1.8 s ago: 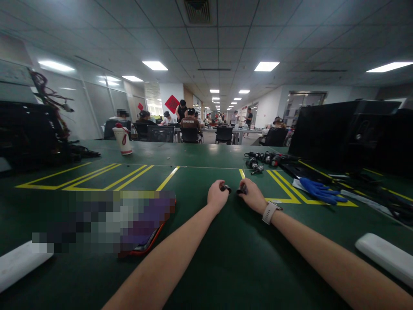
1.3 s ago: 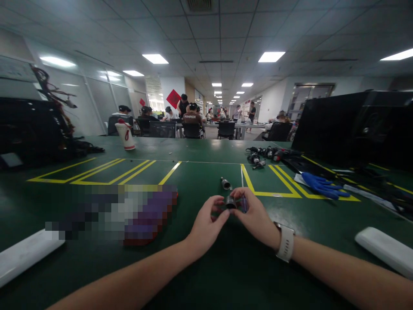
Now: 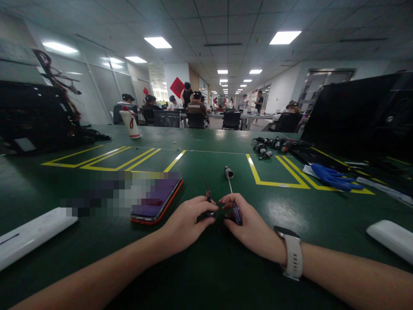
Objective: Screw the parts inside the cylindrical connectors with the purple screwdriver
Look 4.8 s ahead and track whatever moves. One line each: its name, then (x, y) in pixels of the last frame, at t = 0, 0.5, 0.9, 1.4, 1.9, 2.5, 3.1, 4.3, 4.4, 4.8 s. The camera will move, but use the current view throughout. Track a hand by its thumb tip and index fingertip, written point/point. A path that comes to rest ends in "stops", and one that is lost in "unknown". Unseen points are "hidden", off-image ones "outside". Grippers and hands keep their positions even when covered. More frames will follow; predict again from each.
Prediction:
purple screwdriver: (234, 200) (239, 201) (243, 208) (234, 221) (229, 212) (231, 198) (234, 216) (223, 238) stops
cylindrical metal connector: (210, 210) (205, 200) (204, 197) (204, 197) (203, 199) (203, 199) (202, 198) (203, 201) stops
left hand: (213, 219)/(223, 213) (207, 196)/(210, 191) (204, 194)/(205, 186) (205, 198)/(206, 187) (206, 199)/(207, 189) (204, 205)/(206, 189) (203, 206)/(204, 189) (209, 208)/(209, 193) stops
right hand: (227, 222)/(222, 204) (233, 203)/(225, 205) (239, 204)/(238, 210) (227, 221)/(230, 227) (221, 217)/(225, 221) (220, 204)/(224, 208) (228, 214)/(228, 221) (220, 244)/(216, 249) stops

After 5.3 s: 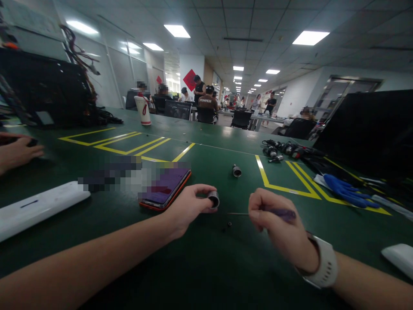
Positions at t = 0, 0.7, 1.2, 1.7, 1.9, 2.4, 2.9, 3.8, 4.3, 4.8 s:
purple screwdriver: (261, 214) (250, 213) (249, 206) (248, 217) (245, 219) (240, 227) (236, 231) (259, 204) (256, 210) (245, 216)
cylindrical metal connector: (213, 199) (213, 197) (213, 196) (215, 197) (215, 198) (214, 200) (214, 199) (213, 201) (216, 208) (215, 204)
left hand: (217, 204)/(218, 190) (216, 201)/(219, 188) (216, 200)/(219, 187) (219, 201)/(219, 188) (219, 201)/(221, 189) (218, 199)/(221, 193) (219, 198)/(222, 192) (219, 199)/(222, 193) (223, 208)/(224, 200) (220, 203)/(224, 194)
right hand: (252, 214)/(257, 223) (245, 210)/(250, 218) (248, 199)/(253, 203) (241, 216)/(240, 224) (238, 220)/(237, 226) (234, 231)/(231, 236) (234, 234)/(228, 241) (251, 204)/(256, 209) (245, 210)/(250, 215) (237, 216)/(243, 223)

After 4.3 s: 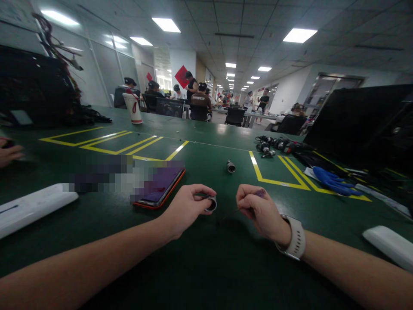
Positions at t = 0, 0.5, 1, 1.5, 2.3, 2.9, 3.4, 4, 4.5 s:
purple screwdriver: (248, 202) (238, 209) (247, 213) (233, 226) (233, 231) (235, 231) (235, 236) stops
cylindrical metal connector: (210, 203) (209, 199) (210, 194) (210, 198) stops
left hand: (217, 202)/(218, 195) (214, 198)/(218, 189) (214, 197)/(215, 183) (217, 200)/(216, 188) stops
right hand: (239, 204)/(243, 207) (231, 210)/(236, 215) (239, 212)/(241, 222) (228, 227)/(228, 235) (229, 233)/(228, 241) (232, 234)/(231, 244) (232, 239)/(231, 247) (231, 239)/(229, 249) (229, 241)/(228, 248)

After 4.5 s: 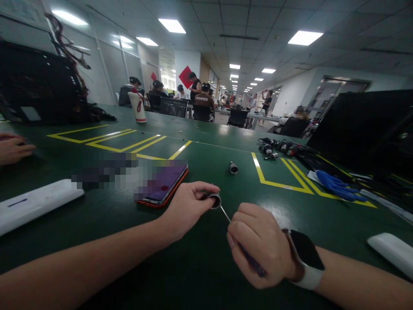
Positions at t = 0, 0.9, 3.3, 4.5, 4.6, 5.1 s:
purple screwdriver: (238, 239) (229, 209) (234, 162) (265, 206) (271, 213) (255, 241)
cylindrical metal connector: (214, 200) (218, 203) hidden (249, 153) stops
cylindrical metal connector: (233, 168) hidden (215, 245) (223, 216) (221, 212) (216, 220)
left hand: (220, 202)/(222, 191) (219, 206)/(223, 185) (225, 243)/(231, 249) (230, 240)/(227, 215) (230, 233)/(226, 212) (227, 229)/(219, 227)
right hand: (233, 242)/(232, 248) (220, 222)/(217, 213) (232, 170)/(230, 165) (262, 199)/(255, 213) (272, 204)/(264, 226) (247, 234)/(246, 255)

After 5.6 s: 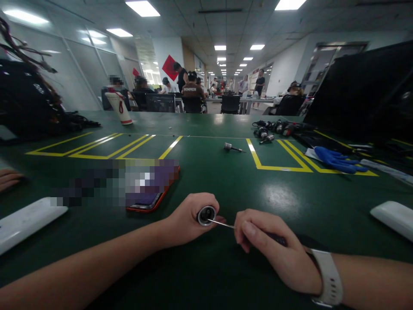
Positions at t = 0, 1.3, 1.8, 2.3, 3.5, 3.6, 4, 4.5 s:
purple screwdriver: (248, 231) (246, 225) (249, 220) (241, 219) (240, 216) (240, 216) (242, 220) (241, 216)
cylindrical metal connector: (206, 215) (206, 217) (206, 216) (203, 215) (206, 214) (205, 213) (203, 209) (202, 207)
left hand: (224, 221)/(212, 221) (218, 220)/(213, 223) (217, 220)/(214, 224) (215, 222)/(211, 224) (218, 215)/(212, 217) (218, 212)/(211, 216) (216, 208)/(209, 213) (220, 211)/(209, 213)
right hand: (242, 223)/(243, 250) (237, 216)/(239, 241) (242, 211)/(243, 236) (235, 212)/(239, 231) (240, 197)/(241, 223) (241, 197)/(242, 225) (237, 209)/(237, 233) (238, 204)/(238, 228)

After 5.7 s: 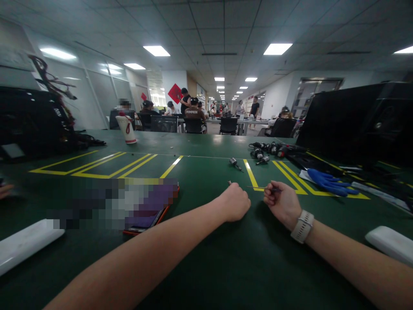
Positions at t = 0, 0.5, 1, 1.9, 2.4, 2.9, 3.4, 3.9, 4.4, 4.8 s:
purple screwdriver: (268, 189) (265, 189) (264, 189) (261, 190) (261, 192) (255, 204) (251, 233) (249, 234) (249, 223) (258, 216)
cylindrical metal connector: (237, 196) (240, 195) (217, 188) (225, 195) (223, 193) (211, 212) (216, 223) (218, 223) (213, 212) (209, 208)
left hand: (245, 208)/(242, 207) (252, 215)/(242, 205) (241, 193)/(228, 196) (242, 210)/(233, 206) (229, 184)/(225, 198) (222, 219)/(219, 216) (218, 223)/(222, 226) (218, 223)/(223, 225) (217, 215)/(216, 210) (217, 219)/(218, 204)
right hand: (269, 182)/(273, 186) (268, 183)/(272, 187) (268, 182)/(270, 188) (264, 182)/(264, 190) (263, 183)/(263, 191) (259, 187)/(262, 202) (241, 222)/(246, 247) (238, 226)/(244, 250) (240, 216)/(245, 235) (254, 206)/(256, 229)

